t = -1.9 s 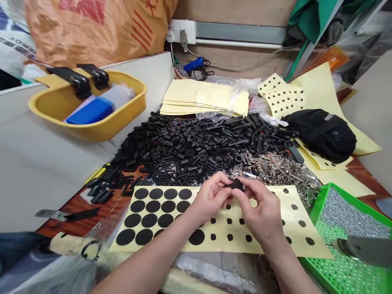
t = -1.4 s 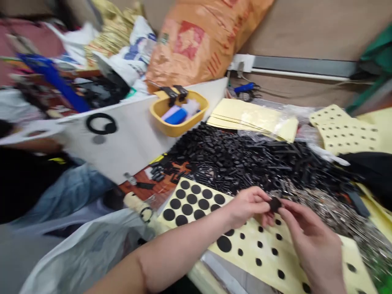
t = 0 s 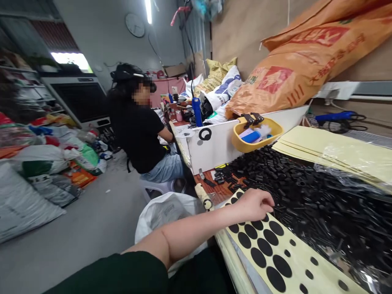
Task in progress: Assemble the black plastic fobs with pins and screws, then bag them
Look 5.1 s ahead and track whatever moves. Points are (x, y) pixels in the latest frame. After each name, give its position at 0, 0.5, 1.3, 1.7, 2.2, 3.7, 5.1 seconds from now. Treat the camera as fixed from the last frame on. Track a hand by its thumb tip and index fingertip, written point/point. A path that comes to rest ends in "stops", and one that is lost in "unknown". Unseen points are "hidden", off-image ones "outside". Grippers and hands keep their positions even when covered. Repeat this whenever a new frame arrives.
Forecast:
black plastic fob body: hidden hidden outside outside outside (378, 272) (331, 292)
black ring-headed fob cover: hidden hidden hidden hidden (387, 263) (356, 272) (315, 229)
left hand: (270, 208)/(273, 207) (236, 189)/(237, 191) outside outside outside outside/(379, 266) (325, 230)/(329, 226)

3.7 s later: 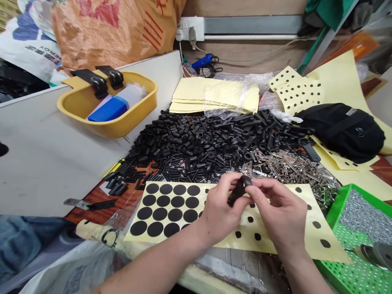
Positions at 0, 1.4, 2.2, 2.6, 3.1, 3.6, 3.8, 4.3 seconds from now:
black plastic fob body: (244, 182) (233, 210) (250, 179) (240, 178) (237, 178) (241, 183) (240, 185) (237, 183)
black ring-headed fob cover: (237, 192) (215, 174) (238, 185) (234, 181) (230, 184) (235, 186) (234, 188) (232, 188)
left hand: (251, 195)/(244, 177) (220, 170)/(220, 166) (243, 192)/(243, 178) (239, 189)/(238, 170) (239, 186)/(239, 170) (241, 189)/(245, 173) (242, 189)/(245, 174) (238, 179)/(242, 178)
right hand: (252, 185)/(252, 184) (234, 200)/(234, 203) (260, 181)/(257, 182) (250, 181)/(247, 182) (245, 185)/(243, 175) (247, 182)/(243, 177) (247, 182)/(243, 179) (244, 180)/(239, 181)

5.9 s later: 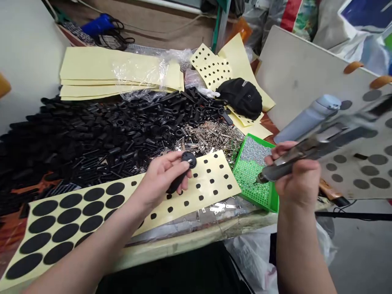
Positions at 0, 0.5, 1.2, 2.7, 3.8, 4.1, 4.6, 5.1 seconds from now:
black plastic fob body: (189, 160) (223, 177) (223, 177) (217, 178) (218, 176) (218, 176) (219, 177) (222, 181)
black ring-headed fob cover: (181, 172) (218, 184) (217, 188) (216, 186) (215, 186) (214, 185) (215, 186) (220, 187)
grey electric screwdriver: (322, 145) (332, 176) (327, 177) (274, 165) (307, 165) (304, 169) stops
left hand: (193, 164)/(193, 161) (227, 180)/(229, 171) (227, 179)/(226, 175) (222, 182)/(223, 182) (220, 179)/(221, 178) (220, 178)/(221, 173) (220, 181)/(223, 180) (222, 185)/(224, 177)
right hand: (309, 163)/(279, 150) (299, 169)/(291, 176) (300, 181)/(286, 178) (280, 182)/(250, 167) (294, 180)/(275, 167) (282, 182)/(269, 171) (283, 181)/(270, 171) (291, 185)/(273, 171)

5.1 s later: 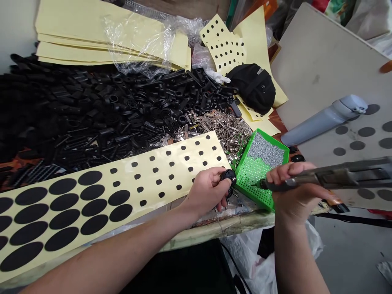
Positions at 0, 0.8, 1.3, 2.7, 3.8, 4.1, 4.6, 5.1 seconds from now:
black plastic fob body: (228, 177) (227, 179) (225, 180) (191, 184) (148, 229) (148, 247) (121, 259) (25, 240)
black ring-headed fob cover: (225, 184) (222, 182) (220, 184) (186, 194) (142, 252) (137, 276) (115, 289) (16, 255)
grey electric screwdriver: (334, 177) (315, 173) (314, 170) (268, 155) stops
left hand: (229, 182)/(230, 172) (230, 183)/(233, 181) (228, 186)/(230, 185) (193, 203)/(192, 173) (157, 259)/(168, 212) (149, 283)/(170, 231) outside/(139, 237) (58, 254)/(62, 215)

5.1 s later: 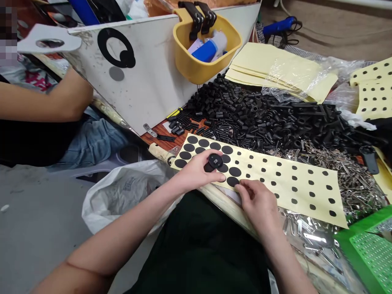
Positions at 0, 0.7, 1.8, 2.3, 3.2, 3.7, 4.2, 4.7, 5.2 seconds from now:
black plastic fob body: (215, 162) (223, 186) (229, 177) (270, 159) (279, 161) stops
black ring-headed fob cover: (210, 166) (221, 186) (227, 179) (261, 172) (272, 165) stops
round black sticker: (233, 181) (234, 180) (225, 189) (305, 159) (292, 161) (289, 161) (287, 162) (285, 162) (283, 163)
left hand: (227, 179)/(225, 160) (218, 190)/(226, 191) (220, 182)/(232, 183) (283, 170)/(277, 162) (281, 169)/(282, 156) stops
right hand: (240, 184)/(240, 185) (237, 184)/(238, 186) (231, 193)/(227, 198) (314, 165)/(325, 163) (301, 162)/(310, 163) (298, 162)/(306, 163) (295, 162)/(302, 163) stops

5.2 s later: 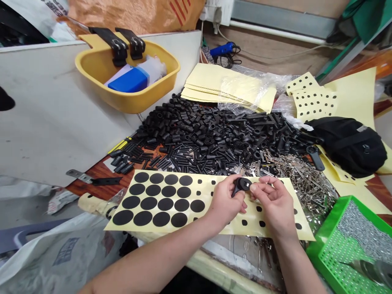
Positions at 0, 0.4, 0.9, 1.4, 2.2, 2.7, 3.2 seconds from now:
left hand: (244, 193)/(244, 178) (244, 193)/(244, 179) (243, 193)/(245, 180) (243, 193)/(244, 178) (243, 193)/(244, 179) (243, 194)/(245, 179) (243, 185)/(246, 181)

